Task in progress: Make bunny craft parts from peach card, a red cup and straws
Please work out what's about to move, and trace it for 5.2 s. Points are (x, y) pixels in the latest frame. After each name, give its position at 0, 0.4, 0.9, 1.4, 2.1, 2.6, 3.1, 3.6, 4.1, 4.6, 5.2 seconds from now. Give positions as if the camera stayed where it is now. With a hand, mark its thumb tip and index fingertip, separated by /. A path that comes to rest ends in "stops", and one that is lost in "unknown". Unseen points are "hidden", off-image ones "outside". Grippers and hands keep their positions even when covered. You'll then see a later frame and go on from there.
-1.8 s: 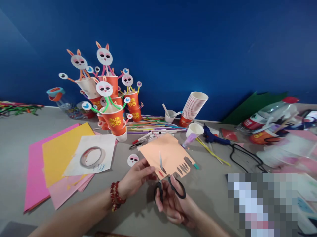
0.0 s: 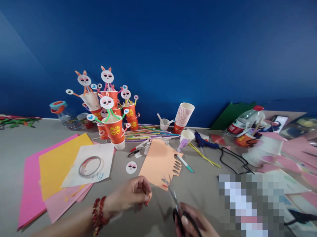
black-handled scissors: (176, 204) (172, 165) (168, 169) (175, 165) (165, 174) (164, 173) (164, 173) (164, 173) (164, 173) (167, 171) (179, 168)
small peach bunny ear with red center: (148, 199) (159, 183) (157, 180) (159, 169) (156, 160) (156, 160) (156, 159) (156, 159) (155, 159) (154, 158) (163, 172)
left hand: (152, 197)/(148, 191) (158, 181)/(161, 175) (156, 176)/(161, 168) (162, 168)/(159, 171) (158, 158)/(156, 163) (159, 159)/(155, 163) (158, 159)/(155, 162) (159, 159)/(155, 162) (159, 158)/(156, 162) (158, 158)/(156, 160) (164, 175)/(162, 175)
right hand: (180, 215)/(177, 223) (160, 177)/(165, 172) (156, 182)/(164, 175) (161, 175)/(167, 169) (164, 182)/(166, 185) (163, 181)/(167, 185) (164, 181)/(166, 185) (163, 181)/(167, 185) (163, 181)/(167, 185) (163, 176)/(168, 181) (167, 174)/(170, 171)

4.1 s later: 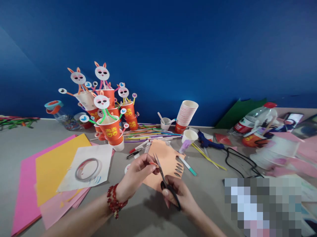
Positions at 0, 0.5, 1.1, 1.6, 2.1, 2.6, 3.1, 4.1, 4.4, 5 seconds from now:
black-handled scissors: (164, 180) (167, 177) (180, 175) (164, 180) (164, 182) (163, 182) (163, 182) (176, 175) (178, 174) (166, 180)
small peach bunny ear with red center: (154, 164) (153, 164) (163, 179) (158, 170) (156, 171) (155, 171) (155, 171) (163, 185) (164, 181) (154, 165)
left hand: (158, 164)/(155, 167) (157, 163)/(155, 165) (164, 181)/(162, 182) (159, 172)/(155, 173) (156, 173)/(153, 173) (154, 172)/(152, 173) (154, 172)/(152, 173) (157, 185)/(161, 186) (161, 183)/(163, 179) (156, 163)/(154, 169)
right hand: (162, 190)/(168, 193) (163, 184)/(168, 188) (167, 181)/(170, 177) (163, 191)/(165, 191) (161, 194)/(168, 193) (160, 194)/(168, 192) (161, 193)/(168, 193) (163, 189)/(167, 178) (165, 182)/(170, 177) (163, 190)/(167, 192)

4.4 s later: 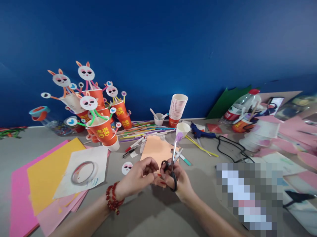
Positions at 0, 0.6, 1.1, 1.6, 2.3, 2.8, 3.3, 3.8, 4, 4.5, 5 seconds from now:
black-handled scissors: (172, 166) (160, 173) (158, 174) (158, 173) (158, 173) (165, 168) (161, 169) (175, 156) (169, 161) (167, 162) (167, 162)
peach card sheet: (157, 154) (157, 154) (157, 154) (157, 154) (157, 154) (157, 154) (157, 154) (155, 163) stops
small peach bunny ear with red center: (159, 174) (148, 160) (148, 160) (148, 160) (148, 161) (146, 156) (121, 172) (129, 180) (129, 179) (129, 162) hidden
left hand: (157, 176)/(158, 173) (149, 158)/(148, 164) (151, 160)/(147, 165) (151, 160)/(147, 165) (151, 160)/(147, 165) (147, 155)/(147, 158) (121, 173)/(119, 177) (130, 181)/(128, 184) (128, 181)/(125, 184) (132, 161)/(129, 164) (128, 155)/(126, 155)
right hand: (160, 175)/(165, 169) (157, 182)/(162, 184) (157, 185)/(163, 185) (157, 185)/(164, 185) (156, 184)/(165, 184) (160, 175)/(164, 177) (154, 176)/(163, 180) (169, 159)/(171, 168) (163, 163)/(167, 169) (160, 165)/(166, 169) (160, 165)/(167, 170)

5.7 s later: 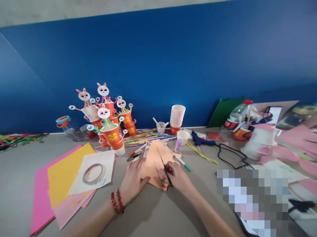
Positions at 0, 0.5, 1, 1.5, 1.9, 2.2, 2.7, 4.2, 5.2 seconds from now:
black-handled scissors: (165, 168) (168, 163) (179, 170) (184, 170) (180, 169) (176, 166) (160, 174) stops
peach card sheet: (158, 163) (151, 143) (161, 137) (159, 142) (155, 144) (150, 136) (148, 126) (150, 131) (148, 133)
small peach bunny ear with red center: (164, 185) (155, 166) (162, 165) (165, 165) (164, 165) (157, 157) (148, 152) stops
left hand: (148, 175)/(148, 159) (136, 156)/(130, 144) (141, 152)/(131, 137) (156, 165)/(159, 159) (158, 167)/(161, 164) (152, 156)/(154, 158) (143, 150)/(146, 152) (148, 153)/(151, 154) (147, 152)/(150, 153)
right hand: (161, 169)/(167, 173) (160, 170)/(162, 167) (166, 169)/(170, 167) (169, 167)/(173, 165) (167, 167)/(172, 164) (164, 170)/(167, 170) (159, 182)/(164, 184) (158, 181)/(165, 184) (158, 181)/(167, 183)

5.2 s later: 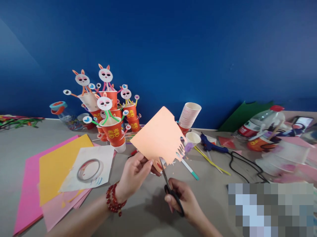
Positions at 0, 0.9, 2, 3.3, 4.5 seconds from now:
peach card sheet: (159, 137) (160, 138) (163, 137) (166, 141) (173, 147)
small peach bunny ear with red center: (158, 166) (158, 166) (157, 167) (157, 169) (154, 172)

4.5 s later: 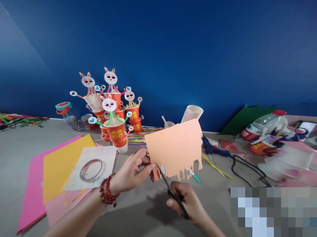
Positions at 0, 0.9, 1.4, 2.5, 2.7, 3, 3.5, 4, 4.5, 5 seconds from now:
peach card sheet: (175, 149) (184, 153) (188, 161) (179, 158) (186, 162) (187, 163) (189, 164) (181, 159) stops
small peach bunny ear with red center: (157, 172) (155, 174) (154, 173) (159, 173) (160, 177) stops
left hand: (155, 164)/(157, 160) (154, 164)/(158, 161) (154, 162)/(159, 153) (156, 168)/(162, 148) (158, 172)/(164, 150) (159, 172)/(163, 151) (160, 171)/(163, 150) (163, 169)/(161, 174) (163, 168)/(160, 177) (163, 169)/(161, 177)
right hand: (167, 201)/(180, 199) (167, 202)/(181, 200) (165, 204)/(171, 205) (167, 204)/(167, 204) (168, 204)/(169, 203) (168, 202)/(171, 202) (168, 202)/(172, 201) (168, 200)/(173, 199) stops

